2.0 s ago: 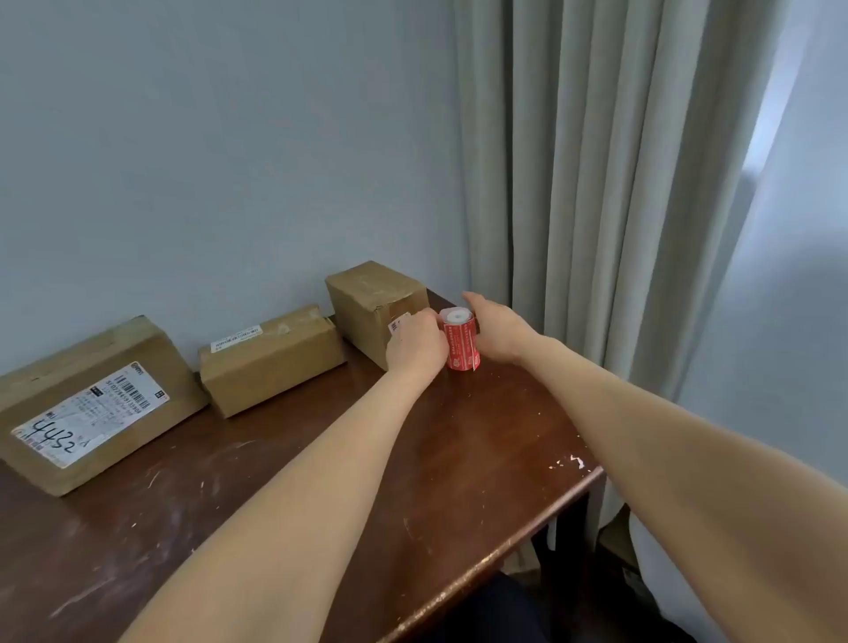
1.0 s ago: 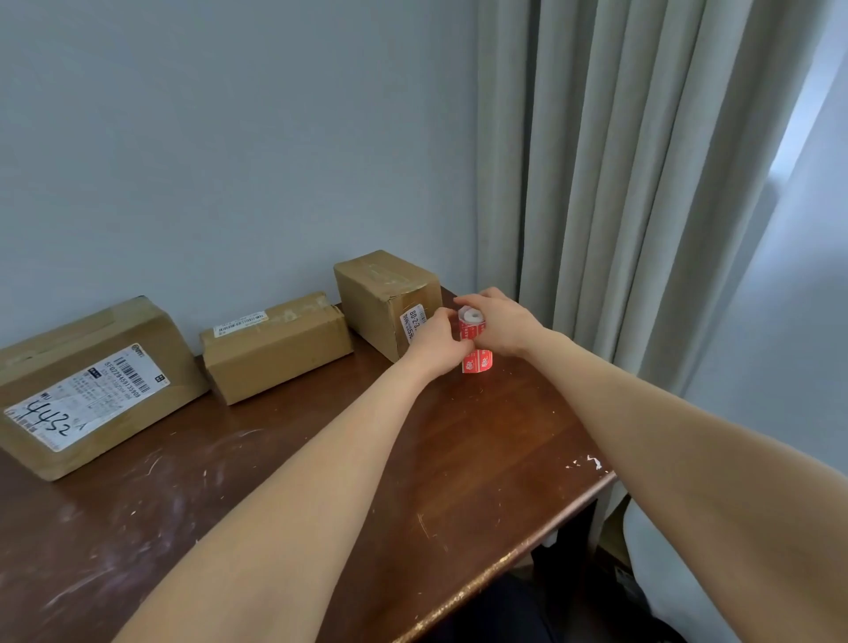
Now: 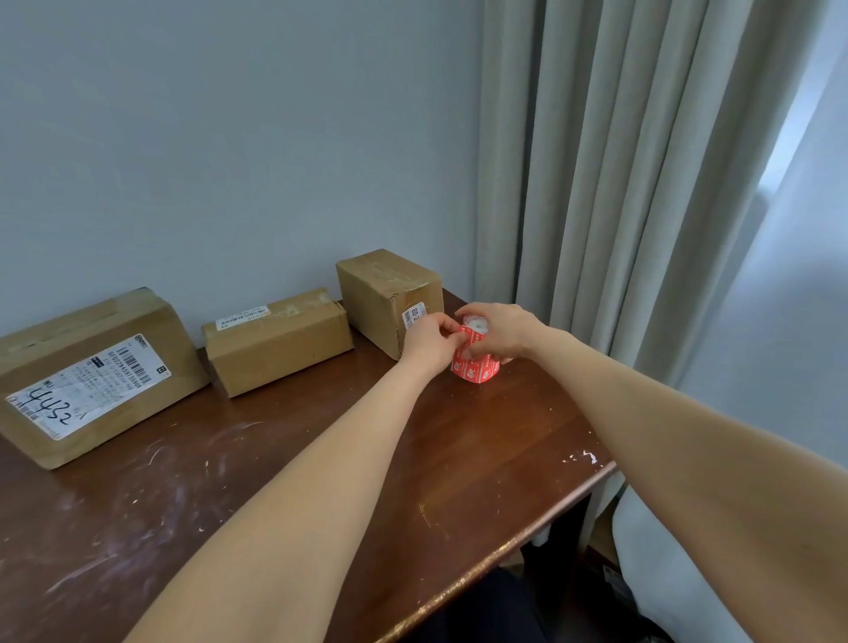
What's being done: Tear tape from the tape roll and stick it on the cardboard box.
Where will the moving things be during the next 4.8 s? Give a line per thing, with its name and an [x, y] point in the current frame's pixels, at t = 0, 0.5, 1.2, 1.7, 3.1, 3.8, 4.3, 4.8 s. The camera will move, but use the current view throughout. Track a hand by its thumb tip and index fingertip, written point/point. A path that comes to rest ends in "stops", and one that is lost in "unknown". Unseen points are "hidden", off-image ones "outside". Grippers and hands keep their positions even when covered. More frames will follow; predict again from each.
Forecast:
roll of red label tape: [477, 350] [480, 353] [481, 357] [482, 360] [482, 363] [482, 364] [484, 363] [490, 362]
left hand: [464, 330]/[460, 331] [452, 325]/[448, 327] [437, 332]/[431, 329] [457, 329]/[452, 329] [458, 327]/[457, 332] [459, 323]/[454, 331] [459, 324]/[454, 332] [469, 337]/[450, 333]
right hand: [464, 352]/[458, 312] [457, 346]/[463, 319] [459, 350]/[470, 328] [461, 347]/[447, 317] [458, 332]/[458, 333] [460, 330]/[456, 331] [462, 328]/[458, 332] [469, 325]/[472, 325]

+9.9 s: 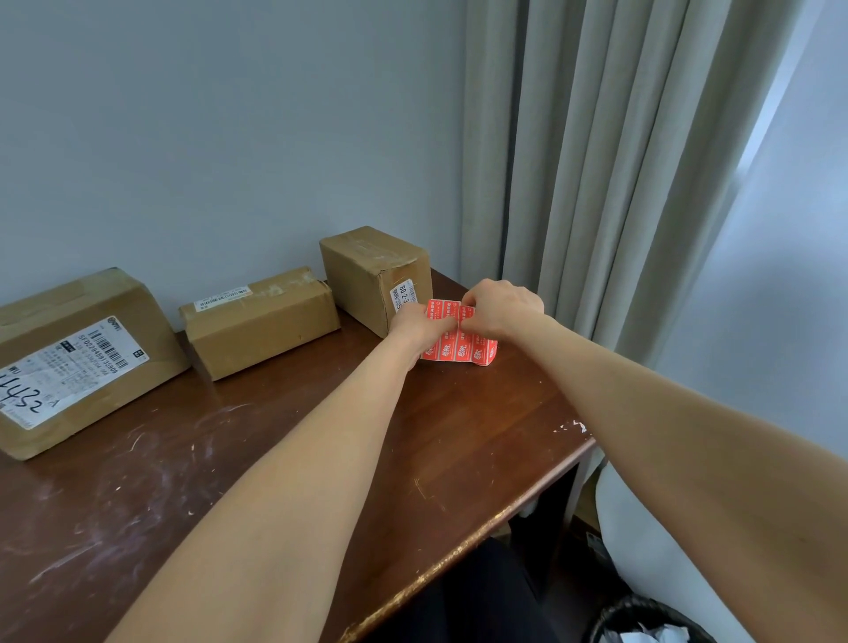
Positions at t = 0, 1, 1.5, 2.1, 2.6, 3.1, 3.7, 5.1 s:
left hand: [455, 313]/[436, 313] [451, 321]/[437, 320] [452, 320]/[437, 318] [455, 316]/[438, 318] [455, 328]/[442, 324] [455, 325]/[442, 324] [458, 341]/[442, 330] [440, 329]/[425, 321]
right hand: [454, 315]/[460, 301] [449, 329]/[462, 307] [454, 323]/[464, 309] [456, 323]/[465, 311] [454, 327]/[466, 310] [454, 328]/[468, 309] [455, 329]/[469, 311] [469, 332]/[481, 308]

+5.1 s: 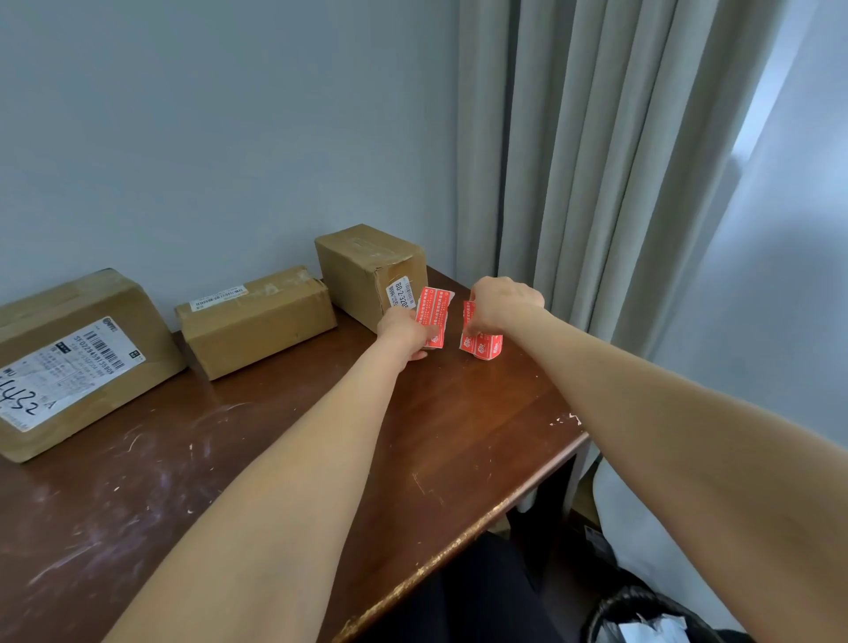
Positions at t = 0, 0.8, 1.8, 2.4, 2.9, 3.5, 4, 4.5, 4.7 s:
red label strip with white backing: [432, 318] [420, 313] [422, 308] [394, 332] [430, 339] [442, 334] [447, 322] [446, 331] [449, 335]
left hand: [436, 325]/[421, 318] [425, 321]/[406, 312] [424, 325]/[411, 320] [387, 348]/[378, 345] [361, 339]/[360, 340] [383, 311]/[386, 344] [422, 335]/[418, 328] [434, 338]/[428, 335] [435, 340]/[436, 336]
right hand: [465, 327]/[477, 304] [447, 314]/[482, 299] [440, 270]/[458, 297] [429, 292]/[438, 315] [440, 327]/[445, 328] [458, 322]/[462, 322] [469, 307]/[480, 305] [438, 321]/[438, 318] [438, 322]/[441, 321]

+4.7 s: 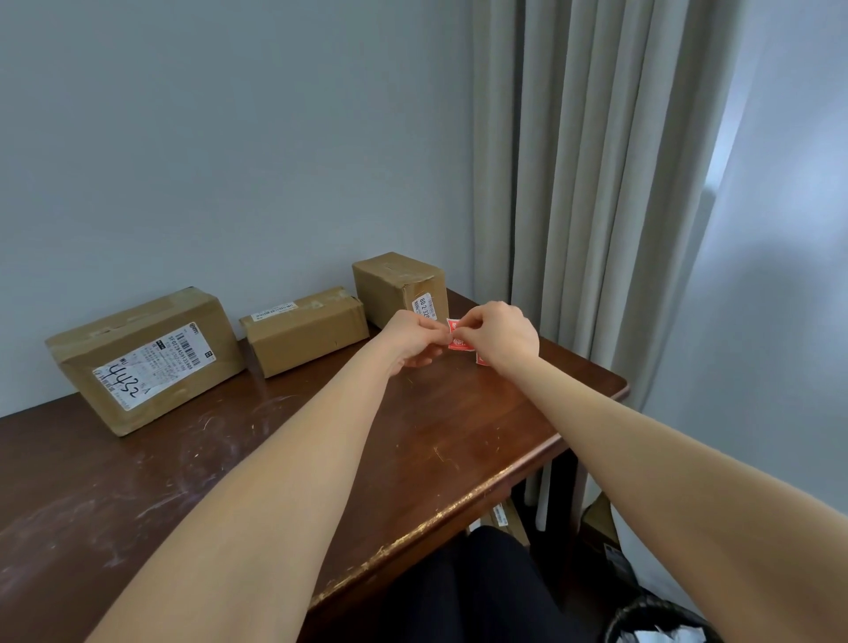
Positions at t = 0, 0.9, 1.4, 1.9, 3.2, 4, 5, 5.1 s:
red label strip with white backing: [464, 335] [471, 329] [482, 323] [481, 346] [503, 360] [505, 384] stops
single red sticker: hidden hidden hidden hidden [517, 336] [514, 299] [431, 292] [423, 291]
left hand: [453, 340]/[453, 337] [447, 333]/[447, 330] [462, 324]/[457, 318] [468, 329]/[467, 324] [483, 361]/[476, 366] [478, 344]/[469, 356] [425, 285]/[425, 291] [420, 288]/[419, 290]
right hand: [455, 325]/[458, 325] [479, 308]/[504, 288] [496, 296]/[504, 297] [475, 315]/[474, 321] [545, 306]/[538, 318] [532, 279]/[525, 285] [431, 285]/[426, 286] [432, 285]/[433, 285]

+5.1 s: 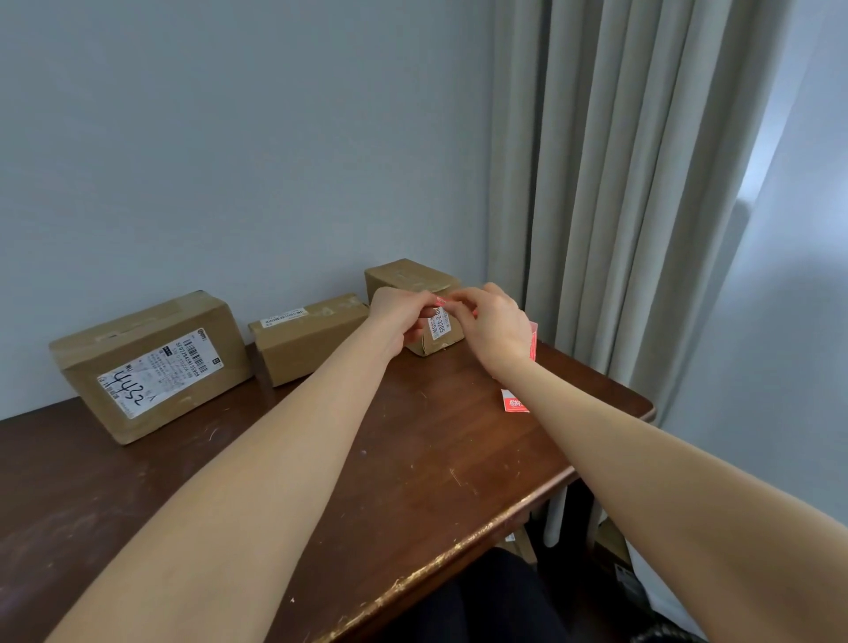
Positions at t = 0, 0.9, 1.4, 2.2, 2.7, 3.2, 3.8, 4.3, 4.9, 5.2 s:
single red sticker: [441, 304] [422, 302] [463, 239] [467, 243] [441, 244] [445, 262] [455, 260] [449, 264] stops
cardboard box with two white labels: [416, 304] [416, 304] [416, 304] [420, 305] [402, 335] [385, 349] stops
left hand: [439, 300]/[437, 303] [395, 302]/[397, 305] [359, 282]/[372, 303] [419, 264]/[398, 286] [397, 300]/[388, 318] [346, 322]/[346, 332] [370, 360]/[374, 302] [356, 346]/[370, 301] [355, 346]/[354, 312] [360, 349]/[365, 315]
right hand: [451, 297]/[451, 297] [445, 295]/[446, 303] [422, 277]/[471, 247] [454, 258]/[469, 248] [439, 267]/[445, 254] [427, 307]/[456, 267] [435, 289]/[466, 265] [441, 298]/[464, 270] [448, 302]/[464, 274] [445, 304]/[463, 275]

